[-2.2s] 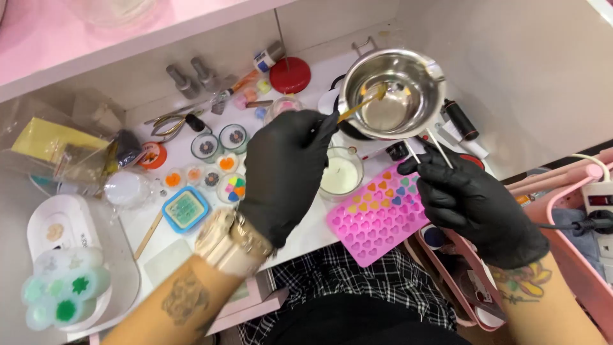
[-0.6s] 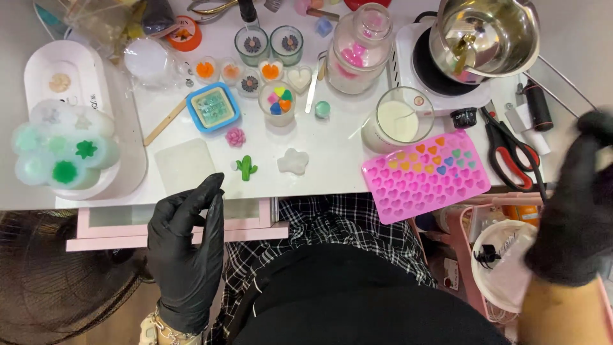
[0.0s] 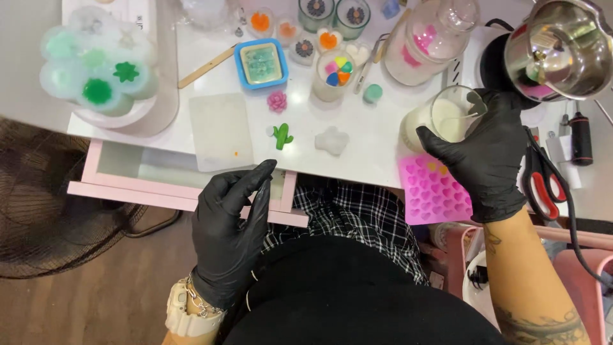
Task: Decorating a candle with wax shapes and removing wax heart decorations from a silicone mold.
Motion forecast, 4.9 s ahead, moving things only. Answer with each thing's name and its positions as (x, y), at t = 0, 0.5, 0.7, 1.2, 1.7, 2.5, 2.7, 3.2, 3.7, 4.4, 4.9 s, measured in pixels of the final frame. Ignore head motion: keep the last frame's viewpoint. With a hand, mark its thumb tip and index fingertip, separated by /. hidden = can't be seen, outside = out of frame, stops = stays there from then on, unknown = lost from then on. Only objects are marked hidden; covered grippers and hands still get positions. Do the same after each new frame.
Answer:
glass jar candle with white wax: (443, 120) (382, 168) (354, 171) (232, 220) (133, 270) (134, 272) (128, 276) (120, 282) (124, 277) (102, 318) (109, 310)
left hand: (266, 189)/(269, 160) (324, 162)/(345, 136) (309, 148)/(337, 127) (202, 214)/(215, 184) (108, 275)/(125, 245) (98, 282)/(117, 251) (92, 284)/(114, 252) (90, 283)/(113, 248) (103, 283)/(112, 252) (64, 320)/(83, 289) (29, 342)/(66, 298)
right hand: (422, 132)/(475, 98) (397, 192)/(408, 118) (346, 209)/(358, 129) (215, 277)/(200, 187) (142, 316)/(97, 262) (96, 271)/(83, 262) (74, 273)/(79, 269) (76, 291)/(58, 285) (86, 285)/(66, 278) (103, 310)/(61, 293) (134, 285)/(104, 264)

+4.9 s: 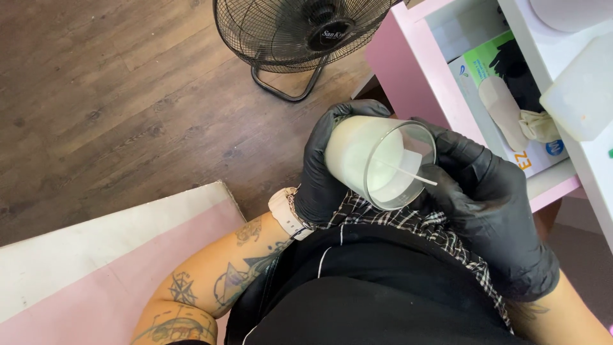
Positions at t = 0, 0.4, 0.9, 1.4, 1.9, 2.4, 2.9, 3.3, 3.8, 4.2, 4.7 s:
glass jar candle with white wax: (379, 160) (371, 144) (372, 146) (369, 154) (378, 166) (389, 193) (392, 203) (394, 196) (392, 191) (393, 177) (379, 174)
left hand: (330, 112)/(372, 117) (331, 112)/(368, 107) (330, 109)/(367, 110) (320, 114)/(366, 115) (362, 161)/(370, 122) (373, 148)/(394, 153) (376, 160)/(399, 161) (389, 147)/(418, 155) (381, 164)/(401, 148) (379, 166)/(395, 142) (364, 143)/(384, 137)
right hand: (426, 172)/(423, 132) (439, 168)/(424, 131) (422, 205)/(387, 162) (406, 199)/(379, 155) (418, 172)/(389, 151) (401, 191)/(350, 172) (432, 201)/(367, 197) (405, 229)/(385, 195) (404, 208)/(387, 175) (473, 201)/(436, 182) (382, 263)/(365, 177)

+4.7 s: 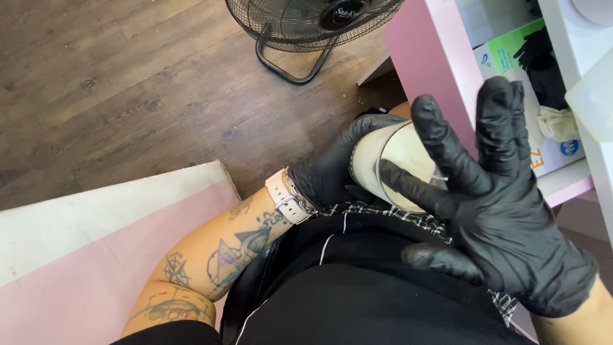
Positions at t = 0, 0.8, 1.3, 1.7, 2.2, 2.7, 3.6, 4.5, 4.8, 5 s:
glass jar candle with white wax: (395, 165) (402, 187) (404, 194) (405, 192) (481, 217) outside outside outside stops
left hand: (382, 131)/(403, 127) (386, 137)/(408, 151) (386, 152)/(406, 150) (391, 154)/(414, 154) (490, 226)/(519, 193) outside (543, 220)/(559, 212) (543, 228)/(584, 226) (513, 221)/(525, 216) (509, 224)/(517, 219)
right hand: (400, 262)/(385, 169) (452, 236)/(490, 90) (440, 222)/(454, 107) (447, 207)/(430, 137) (525, 293)/outside outside outside outside outside outside

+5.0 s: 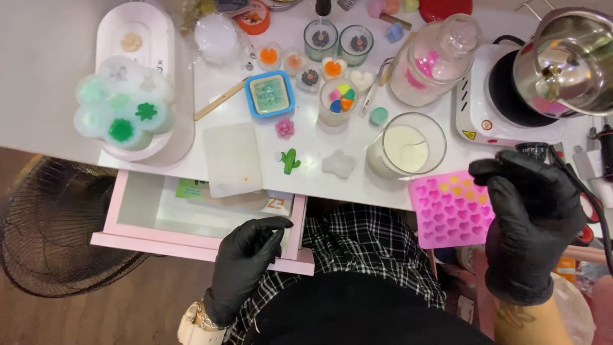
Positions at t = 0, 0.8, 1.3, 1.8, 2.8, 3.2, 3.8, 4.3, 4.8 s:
green wax cactus: (289, 161) (289, 161) (289, 161) (289, 161) (289, 161) (289, 161) (299, 162) (303, 161) (314, 185)
tiny translucent white wax piece: (279, 156) (279, 156) (279, 156) (268, 148) (249, 133) hidden hidden hidden hidden
left hand: (281, 234)/(286, 222) (281, 241)/(287, 230) (279, 237)/(286, 225) (283, 184)/(268, 155) (265, 151)/(263, 135) (271, 159)/(263, 143) (301, 175)/(290, 147) (307, 198)/(296, 163) (299, 187)/(313, 158)
right hand: (489, 182)/(504, 164) (497, 129)/(485, 119) (448, 120)/(447, 108) unknown

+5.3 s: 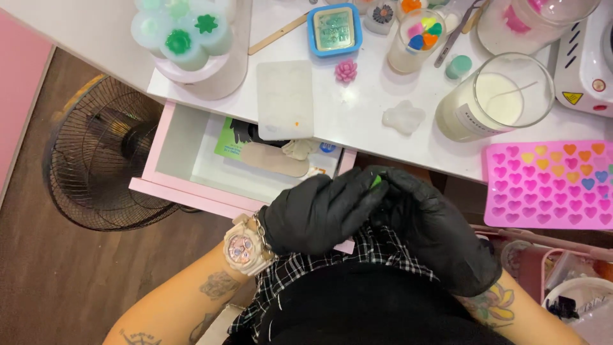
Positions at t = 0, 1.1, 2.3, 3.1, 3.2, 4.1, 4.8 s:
green wax cactus: (376, 180) (524, 65) (495, 76) stops
left hand: (350, 199)/(375, 176) (377, 178)/(390, 145) (361, 179)/(377, 142) (361, 181)/(375, 144) (361, 181)/(375, 144) (363, 182)/(377, 144) (345, 171)/(356, 140)
right hand: (399, 182)/(375, 173) (537, 63)/(555, 14) (506, 73)/(500, 37) (514, 67)/(515, 34) (516, 64)/(519, 31) (578, 37)/(576, 16) outside

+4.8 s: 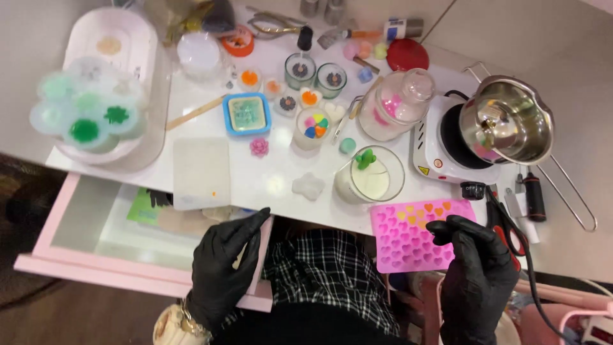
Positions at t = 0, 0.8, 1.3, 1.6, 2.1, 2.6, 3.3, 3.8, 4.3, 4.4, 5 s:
green wax cactus: (365, 159) (359, 175) (359, 175) (361, 176) (361, 178) (363, 179) (367, 173) stops
left hand: (257, 239)/(263, 212) (257, 242)/(266, 215) (259, 241)/(269, 211) (261, 242)/(270, 211) (262, 243)/(270, 213) (264, 242)/(274, 213) (267, 239)/(271, 211) (269, 231)/(271, 201) (275, 230)/(275, 204) stops
right hand: (458, 241)/(454, 224) (406, 193)/(398, 166) (403, 189)/(394, 163) (403, 188)/(396, 164) (401, 191)/(393, 165) (402, 189)/(394, 166) (388, 180)/(383, 160) unknown

